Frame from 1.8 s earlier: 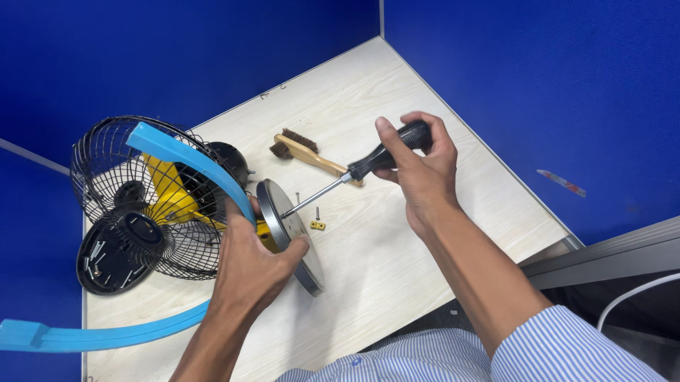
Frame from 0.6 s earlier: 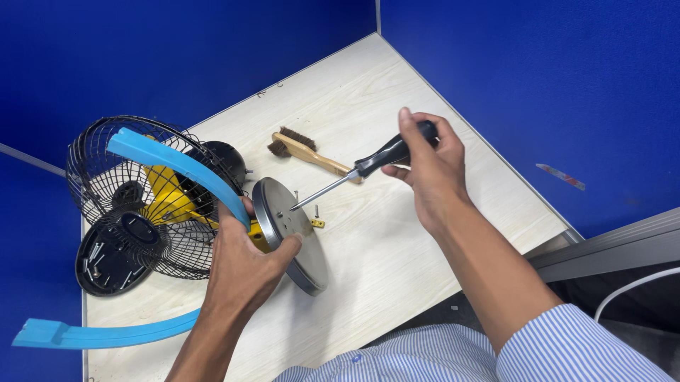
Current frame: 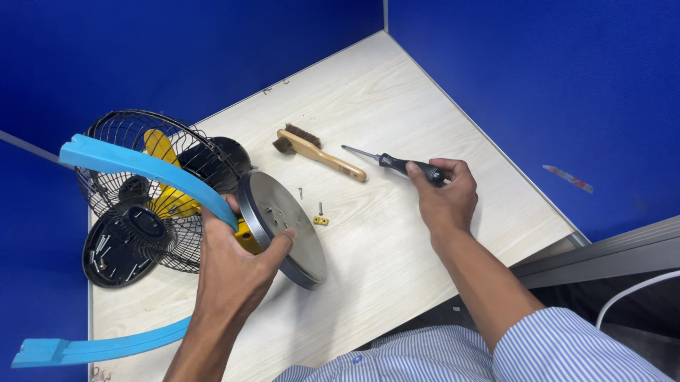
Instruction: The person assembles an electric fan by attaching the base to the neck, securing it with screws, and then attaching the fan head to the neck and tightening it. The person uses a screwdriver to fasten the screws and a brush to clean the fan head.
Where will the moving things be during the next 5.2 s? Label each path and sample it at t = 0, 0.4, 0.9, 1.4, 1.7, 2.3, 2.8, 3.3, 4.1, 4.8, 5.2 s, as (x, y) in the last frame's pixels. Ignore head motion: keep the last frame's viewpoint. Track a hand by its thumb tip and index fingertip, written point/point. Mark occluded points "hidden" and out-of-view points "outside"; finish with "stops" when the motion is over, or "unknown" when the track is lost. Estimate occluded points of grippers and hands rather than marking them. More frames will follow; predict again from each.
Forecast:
black-handled screwdriver: (395, 163) (380, 164) stops
round fan base with blue curved neck: (272, 229) (261, 223) (264, 214) (268, 213) (260, 214) (220, 256) (210, 264) (215, 254) (231, 241) (228, 232) (226, 231)
small silver screw: (301, 193) (301, 193) (301, 193) (301, 193) (301, 193) (301, 193) hidden hidden (220, 221) stops
left hand: (292, 232)/(239, 203) (279, 229)/(230, 204) (234, 239)/(223, 192) (277, 238)/(236, 200) (267, 237)/(217, 214) (206, 263)/(153, 254) (204, 269)/(143, 257) (199, 264)/(149, 247) (212, 262)/(168, 231) (216, 252)/(161, 232) (220, 248)/(161, 229)
right hand: (409, 168)/(430, 168) (377, 181)/(392, 164) (282, 221)/(282, 197) (288, 228)/(288, 209) (294, 220)/(290, 216) (328, 210)/(324, 203) (287, 201)/(278, 193) (285, 196)/(284, 194) (230, 215)/(231, 192) (233, 211)/(236, 192) (232, 208)/(236, 191)

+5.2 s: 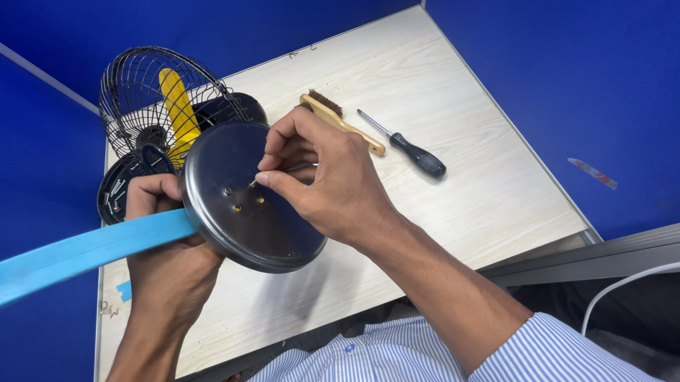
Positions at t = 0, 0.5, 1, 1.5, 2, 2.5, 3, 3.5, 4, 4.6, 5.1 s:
black-handled screwdriver: (403, 144) (403, 144) (403, 144) (403, 144) (399, 148) (410, 81) (374, 110) (365, 112) (362, 109) (361, 115) (361, 117)
round fan base with blue curved neck: (253, 197) (255, 198) (254, 195) (258, 198) (264, 209) (270, 204) (273, 203) (276, 203) (278, 206) (281, 213) (282, 212)
small silver screw: (253, 184) (254, 183) (254, 177) (259, 180) (265, 192) (270, 186) (272, 183) (274, 184) (279, 189) stops
left hand: (245, 214)/(188, 187) (244, 215)/(189, 186) (248, 206)/(190, 183) (249, 208)/(196, 186) (255, 221)/(207, 194) (260, 214)/(213, 188) (261, 210)/(214, 183) (265, 212)/(218, 183) (267, 215)/(223, 187) (268, 219)/(225, 193) (267, 220)/(224, 194)
right hand: (263, 174)/(270, 156) (263, 174)/(271, 160) (263, 175)/(267, 169) (278, 182)/(274, 174) (399, 180)/(404, 146) (449, 86)/(477, 80) (413, 67)/(433, 39) (406, 69)/(427, 42) (415, 63)/(421, 26) (420, 59)/(425, 30) (426, 66)/(423, 31)

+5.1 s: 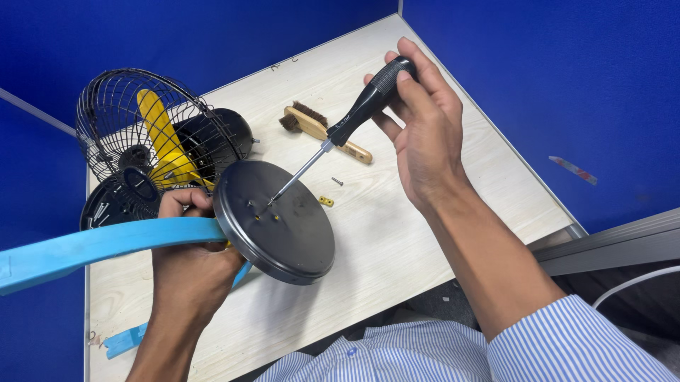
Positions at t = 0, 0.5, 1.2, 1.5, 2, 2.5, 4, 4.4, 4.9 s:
right hand: (404, 76)/(400, 44) (403, 72)/(397, 44) (378, 77)/(395, 44) (375, 77)/(392, 45) (371, 78)/(390, 35) (367, 75)/(381, 43) (366, 88)/(395, 65) (362, 88)/(391, 37) (353, 107)/(394, 39)

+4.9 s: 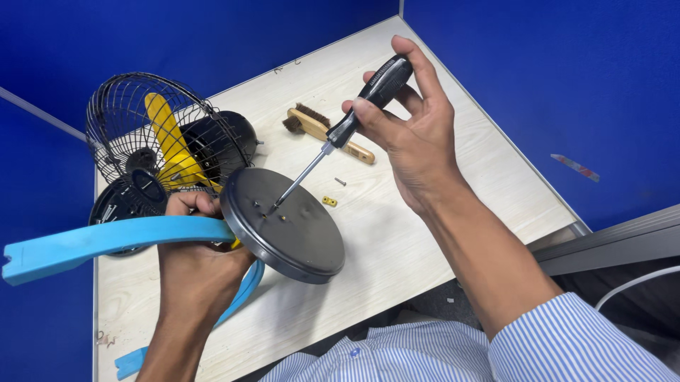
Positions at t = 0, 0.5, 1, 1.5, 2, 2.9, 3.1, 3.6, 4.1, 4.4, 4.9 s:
black-handled screwdriver: (346, 127) (342, 130) (347, 131) (364, 100) (360, 116) (356, 122) (352, 122) (359, 121) (355, 123) (348, 127) (350, 131)
round fan base with blue curved neck: (278, 226) (278, 226) (280, 228) (291, 208) (277, 211) (280, 214) (281, 218) (281, 218) (285, 222) (284, 225) (284, 228)
small silver screw: (275, 206) (274, 207) (277, 209) (289, 189) (272, 193) (276, 195) (279, 199) (279, 200) (283, 204) (282, 207) (283, 210)
left hand: (261, 228)/(216, 209) (261, 230)/(218, 209) (267, 231)/(220, 208) (284, 220)/(232, 188) (270, 221)/(244, 198) (273, 226)/(253, 204) (276, 225)/(252, 196) (277, 233)/(257, 209) (278, 230)/(263, 209) (274, 232)/(257, 215) (278, 235)/(261, 210)
right hand: (355, 112)/(395, 45) (366, 94)/(389, 38) (375, 98)/(396, 51) (392, 86)/(414, 74) (402, 72)/(420, 49) (396, 79)/(413, 45) (391, 77)/(409, 33) (378, 80)/(412, 35) (363, 86)/(403, 34) (372, 94)/(401, 40) (380, 91)/(404, 40)

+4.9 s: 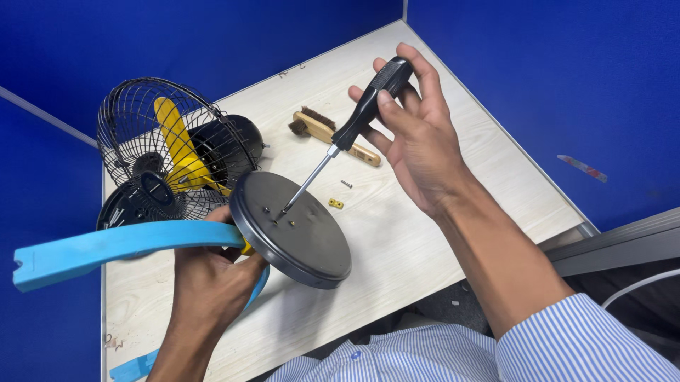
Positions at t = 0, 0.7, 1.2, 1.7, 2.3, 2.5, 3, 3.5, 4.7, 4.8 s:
black-handled screwdriver: (351, 132) (356, 128) (351, 124) (358, 120) (355, 118) (359, 120) (440, 141) (417, 163) stops
round fan base with blue curved neck: (285, 229) (289, 227) (288, 228) (285, 224) (283, 220) (283, 219) (286, 223) (270, 237) (105, 304) (100, 306)
small silver screw: (284, 211) (286, 207) (287, 208) (285, 202) (281, 198) (280, 197) (283, 194) hidden hidden hidden
left hand: (278, 236)/(262, 211) (282, 231)/(259, 214) (284, 235)/(263, 210) (280, 226)/(262, 206) (280, 222)/(258, 212) (283, 223)/(261, 206) (281, 225)/(262, 192) (291, 240)/(262, 203) (143, 312)/(176, 266) (141, 319)/(176, 269)
right hand: (380, 91)/(405, 40) (390, 86)/(407, 37) (367, 76)/(393, 31) (369, 81)/(403, 33) (369, 82)/(402, 28) (368, 81)/(407, 34) (471, 123)/(502, 125) (424, 169)/(457, 175) (349, 147)/(368, 134) (346, 148)/(362, 135)

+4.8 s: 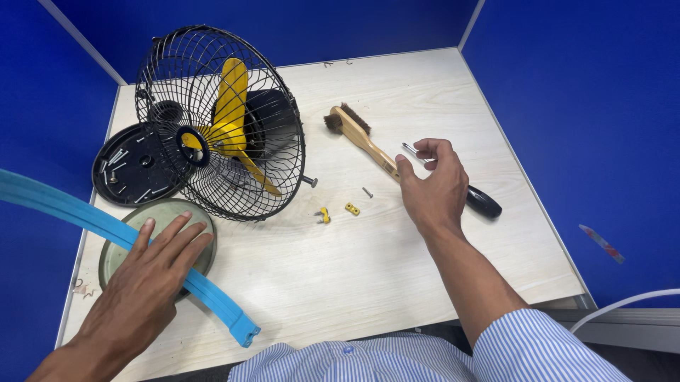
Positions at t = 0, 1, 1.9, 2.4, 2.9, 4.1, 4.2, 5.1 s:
round fan base with blue curved neck: (157, 253) (143, 248) (48, 268) stops
caged fan head with yellow blades: (225, 125) (227, 123) (271, 119) (247, 148) (235, 185) (146, 252) (137, 255) (152, 245)
left hand: (162, 274)/(207, 234) (179, 248)/(160, 249) (160, 143)/(180, 146) (183, 169)/(153, 157) (173, 250)/(119, 181) outside outside outside/(44, 118)
right hand: (398, 161)/(416, 153) (233, 154)/(278, 117) (335, 136)/(316, 139) (330, 165)/(309, 167) (298, 93)/(283, 97) (153, 179)/(170, 134) (151, 188)/(170, 140) (197, 174)/(199, 138)

